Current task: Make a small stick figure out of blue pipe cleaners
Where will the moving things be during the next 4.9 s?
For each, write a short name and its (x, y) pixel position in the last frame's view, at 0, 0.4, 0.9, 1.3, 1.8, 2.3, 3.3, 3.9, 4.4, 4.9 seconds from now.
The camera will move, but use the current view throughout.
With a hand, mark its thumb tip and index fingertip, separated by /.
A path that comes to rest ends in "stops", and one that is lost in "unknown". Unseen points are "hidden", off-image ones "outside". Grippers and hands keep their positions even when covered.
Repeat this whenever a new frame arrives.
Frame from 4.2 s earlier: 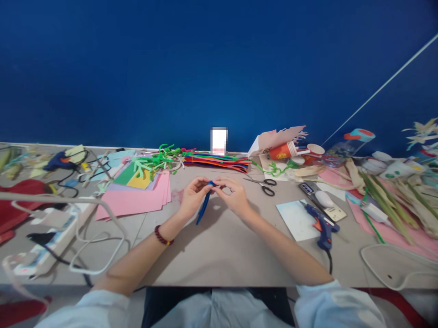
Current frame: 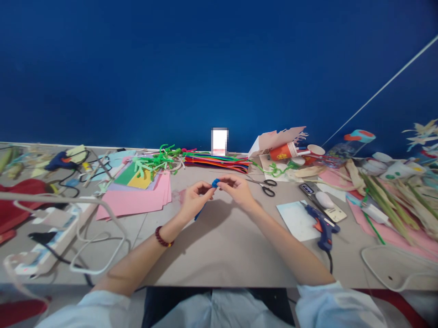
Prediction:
blue pipe cleaner figure: (213, 187) (208, 201) (208, 202) (209, 202) (211, 199) (208, 202) (219, 197) (219, 195) stops
left hand: (215, 189)/(211, 191) (217, 188)/(216, 190) (219, 188)/(217, 194) (218, 188)/(217, 193) (216, 187)/(217, 192) (217, 188)/(217, 194) (222, 196)/(217, 206) (222, 195)/(216, 206) (222, 196)/(221, 200) (221, 196)/(220, 203)
right hand: (219, 183)/(218, 180) (221, 181)/(220, 179) (219, 183)/(216, 182) (218, 184)/(214, 184) (223, 179)/(215, 180) (222, 180)/(214, 180) (223, 199)/(218, 194) (222, 198)/(218, 194) (223, 195)/(219, 192) (221, 194)/(218, 194)

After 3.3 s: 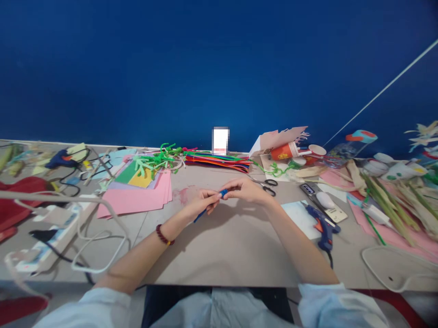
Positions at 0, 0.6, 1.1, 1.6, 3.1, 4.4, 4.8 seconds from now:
blue pipe cleaner figure: (220, 196) (220, 194) (220, 193) (217, 193) (216, 189) (211, 190) (211, 190)
left hand: (223, 195)/(217, 205) (223, 195)/(217, 206) (223, 195)/(222, 200) (222, 195)/(221, 202) (218, 191)/(218, 199) (215, 192)/(217, 188) (216, 191)/(217, 185)
right hand: (224, 198)/(219, 193) (223, 197)/(219, 193) (224, 194)/(220, 191) (222, 194)/(219, 193) (222, 188)/(220, 186) (219, 187)/(221, 189) (219, 186)/(219, 187)

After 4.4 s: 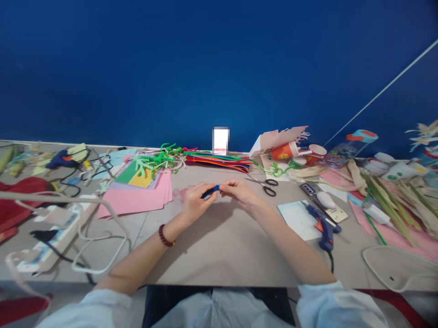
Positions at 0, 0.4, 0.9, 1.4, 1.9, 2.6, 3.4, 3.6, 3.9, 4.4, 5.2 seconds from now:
blue pipe cleaner figure: (211, 190) (211, 190) (213, 187) (210, 185) (207, 197) (207, 197) (209, 188) (212, 190) (206, 196) stops
left hand: (216, 192)/(217, 188) (216, 191)/(217, 185) (218, 189)/(215, 185) (215, 187)/(211, 182) (215, 186)/(213, 183) (214, 186)/(213, 184) (214, 189)/(213, 184) (215, 192)/(216, 188) (212, 184)/(211, 182) (210, 184)/(211, 183) (211, 181)/(212, 180)
right hand: (219, 187)/(221, 189) (219, 186)/(219, 187) (220, 183)/(221, 185) (221, 181)/(224, 183) (220, 187)/(214, 186) (225, 186)/(217, 185) (223, 179)/(226, 183) (221, 182)/(222, 185) (226, 183)/(218, 183) (227, 182)/(220, 181) (220, 187)/(217, 179)

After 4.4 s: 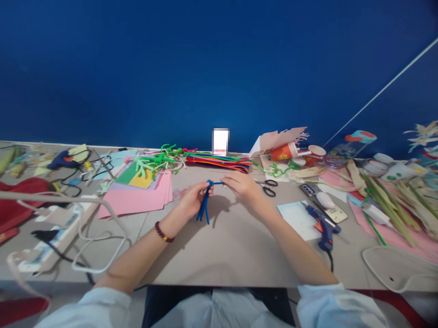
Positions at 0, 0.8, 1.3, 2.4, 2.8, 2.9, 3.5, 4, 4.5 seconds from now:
blue pipe cleaner figure: (206, 198) (205, 194) (207, 195) (208, 187) (210, 188) (210, 187) (209, 199) stops
right hand: (226, 183)/(220, 182) (220, 187)/(216, 179) (220, 186)/(217, 188) (216, 186)/(215, 185) (217, 185)/(217, 187) (219, 182)/(218, 186) (218, 186)/(213, 181) (223, 181)/(217, 179) (220, 187)/(217, 188)

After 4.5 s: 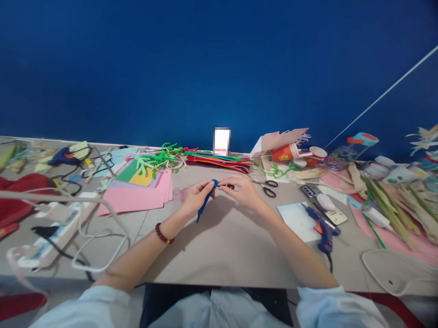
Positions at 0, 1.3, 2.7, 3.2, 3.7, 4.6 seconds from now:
blue pipe cleaner figure: (207, 198) (210, 199) (211, 196) (210, 186) (212, 194) (216, 198)
left hand: (215, 183)/(217, 188) (219, 192)/(221, 182) (216, 186)/(212, 180) (216, 187)/(214, 179) (214, 186)/(213, 179) (217, 188)/(216, 180)
right hand: (220, 187)/(217, 187) (224, 190)/(220, 185) (220, 188)/(216, 184) (218, 184)/(216, 180) (217, 187)/(212, 179) (221, 185)/(217, 180)

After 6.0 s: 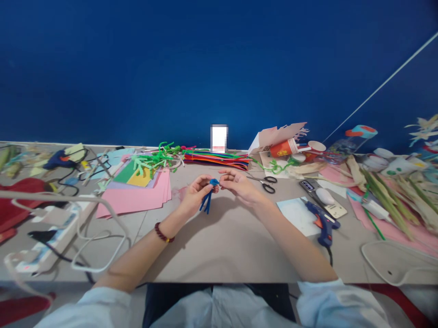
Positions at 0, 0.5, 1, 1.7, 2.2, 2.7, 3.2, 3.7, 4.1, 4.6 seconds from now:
blue pipe cleaner figure: (209, 193) (216, 189) (212, 187) (210, 186) (211, 184) (210, 183) (211, 186) (216, 191) stops
left hand: (213, 185)/(211, 180) (219, 190)/(218, 186) (216, 189)/(217, 186) (212, 188)/(213, 184) (214, 186)/(213, 178) (212, 185)/(212, 180) (215, 189)/(215, 185) (221, 193)/(220, 189) stops
right hand: (221, 184)/(220, 173) (224, 183)/(219, 174) (223, 181)/(217, 175) (218, 187)/(218, 180) (218, 185)/(218, 178) (216, 183)/(218, 180) (220, 182)/(221, 184) (222, 186)/(222, 187) (224, 188)/(226, 190) (225, 191)/(225, 195)

